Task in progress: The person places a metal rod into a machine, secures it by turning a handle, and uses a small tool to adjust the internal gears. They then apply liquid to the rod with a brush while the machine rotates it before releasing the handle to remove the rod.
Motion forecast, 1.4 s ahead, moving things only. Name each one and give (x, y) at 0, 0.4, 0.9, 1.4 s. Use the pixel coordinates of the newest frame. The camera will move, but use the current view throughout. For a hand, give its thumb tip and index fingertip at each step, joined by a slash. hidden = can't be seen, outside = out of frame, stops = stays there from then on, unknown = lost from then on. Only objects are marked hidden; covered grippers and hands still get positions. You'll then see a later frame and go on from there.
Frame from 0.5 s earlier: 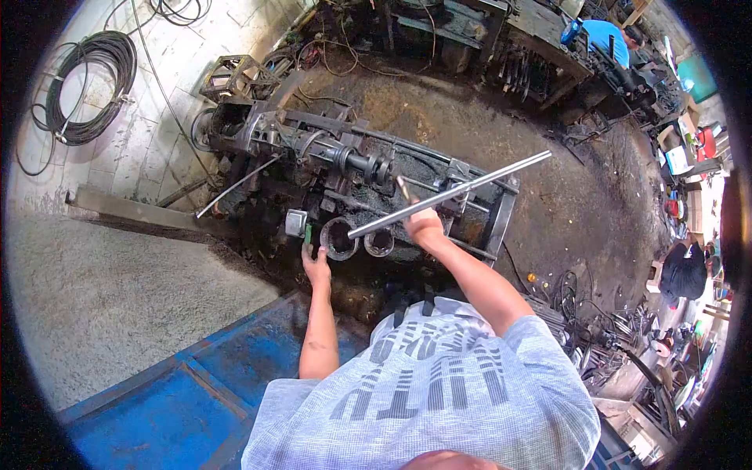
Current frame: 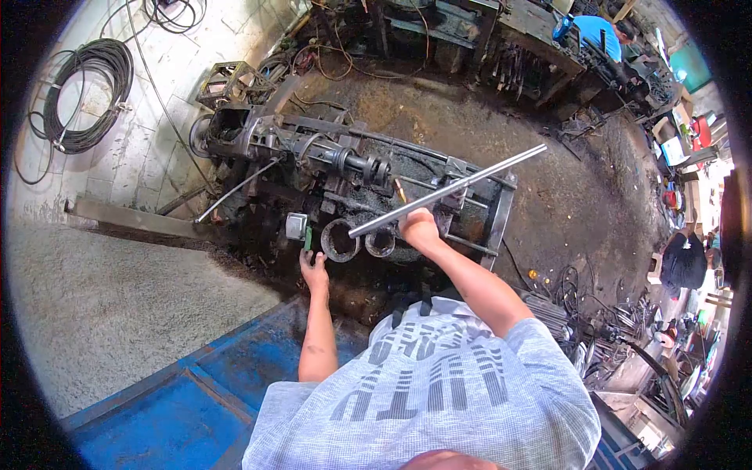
small wooden-handled brush: (402, 195) (407, 233) (410, 225) (405, 199)
right hand: (402, 215)/(407, 217) (409, 242)/(413, 235) (412, 233)/(412, 223) (409, 221)/(412, 208)

